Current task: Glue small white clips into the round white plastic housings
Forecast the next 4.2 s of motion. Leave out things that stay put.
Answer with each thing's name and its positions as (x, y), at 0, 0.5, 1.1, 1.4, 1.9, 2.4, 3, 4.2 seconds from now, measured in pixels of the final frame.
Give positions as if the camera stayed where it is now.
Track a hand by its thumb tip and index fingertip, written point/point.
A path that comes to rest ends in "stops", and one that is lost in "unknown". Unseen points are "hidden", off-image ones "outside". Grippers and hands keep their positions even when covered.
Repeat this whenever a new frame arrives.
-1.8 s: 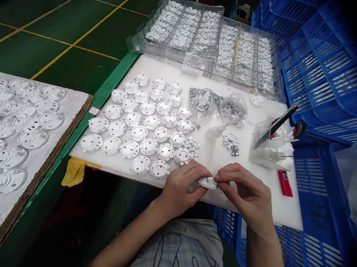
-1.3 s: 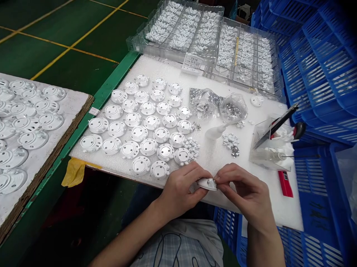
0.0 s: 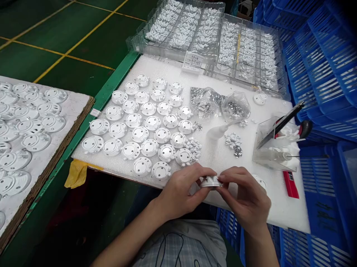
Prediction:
round white plastic housing: (211, 182) (213, 185) (218, 187) (218, 188) (218, 188) (217, 188) (218, 189) (221, 196)
left hand: (213, 186)/(218, 179) (221, 194)/(220, 180) (220, 200)/(225, 182) (220, 199)/(225, 183) (220, 201)/(226, 184) (221, 201)/(226, 184) (222, 203)/(228, 184) (228, 220)/(228, 191)
right hand: (216, 185)/(219, 182) (220, 184)/(218, 183) (223, 184)/(228, 186) (222, 185)/(224, 187) (222, 185)/(223, 187) (222, 185)/(223, 187) (222, 185)/(225, 187) (224, 188)/(230, 192)

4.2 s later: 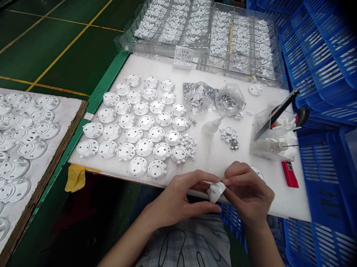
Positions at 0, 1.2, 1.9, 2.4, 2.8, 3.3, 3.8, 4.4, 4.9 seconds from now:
round white plastic housing: (216, 191) (215, 187) (204, 187) (203, 179) (206, 180) stops
translucent glue bottle: (209, 131) (209, 131) (212, 132) (260, 138) (260, 158) (251, 159) stops
left hand: (224, 214)/(223, 185) (223, 207)/(220, 181) (198, 182)/(201, 178) (197, 172)/(200, 172) (202, 171)/(205, 175) stops
right hand: (219, 183)/(224, 187) (218, 179)/(220, 181) (209, 129)/(216, 129) (274, 140)/(251, 144) (260, 146)/(255, 167) (243, 147)/(252, 171) stops

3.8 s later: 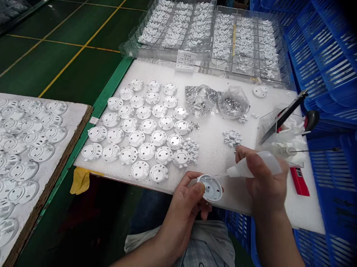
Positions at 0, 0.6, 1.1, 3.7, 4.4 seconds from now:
translucent glue bottle: (254, 166) (254, 166) (255, 167) (218, 145) (218, 145)
thin metal pin: (300, 151) (300, 151) (300, 151) hidden (252, 175)

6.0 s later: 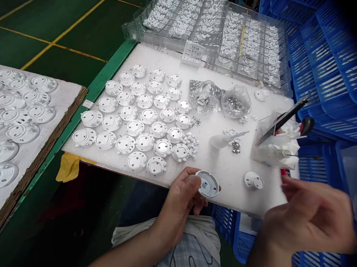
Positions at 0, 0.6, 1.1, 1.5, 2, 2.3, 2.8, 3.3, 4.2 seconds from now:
round white plastic housing: (207, 184) (209, 190) (207, 179) (208, 178) (198, 179) (179, 174) (172, 172) (174, 173) (201, 175)
round white plastic housing: (156, 165) (156, 165) (156, 165) (156, 165) (155, 169) (155, 168) (155, 167) (154, 169) (170, 176)
round white plastic housing: (137, 161) (137, 161) (137, 161) (137, 161) hidden hidden hidden hidden (154, 179)
left hand: (205, 171)/(205, 181) (202, 176)/(213, 180) (209, 185)/(211, 167) (211, 197)/(213, 180) (156, 174)/(154, 163) (162, 173)/(157, 157) (160, 172)/(158, 158) (160, 175)/(155, 157) (177, 191)/(173, 167)

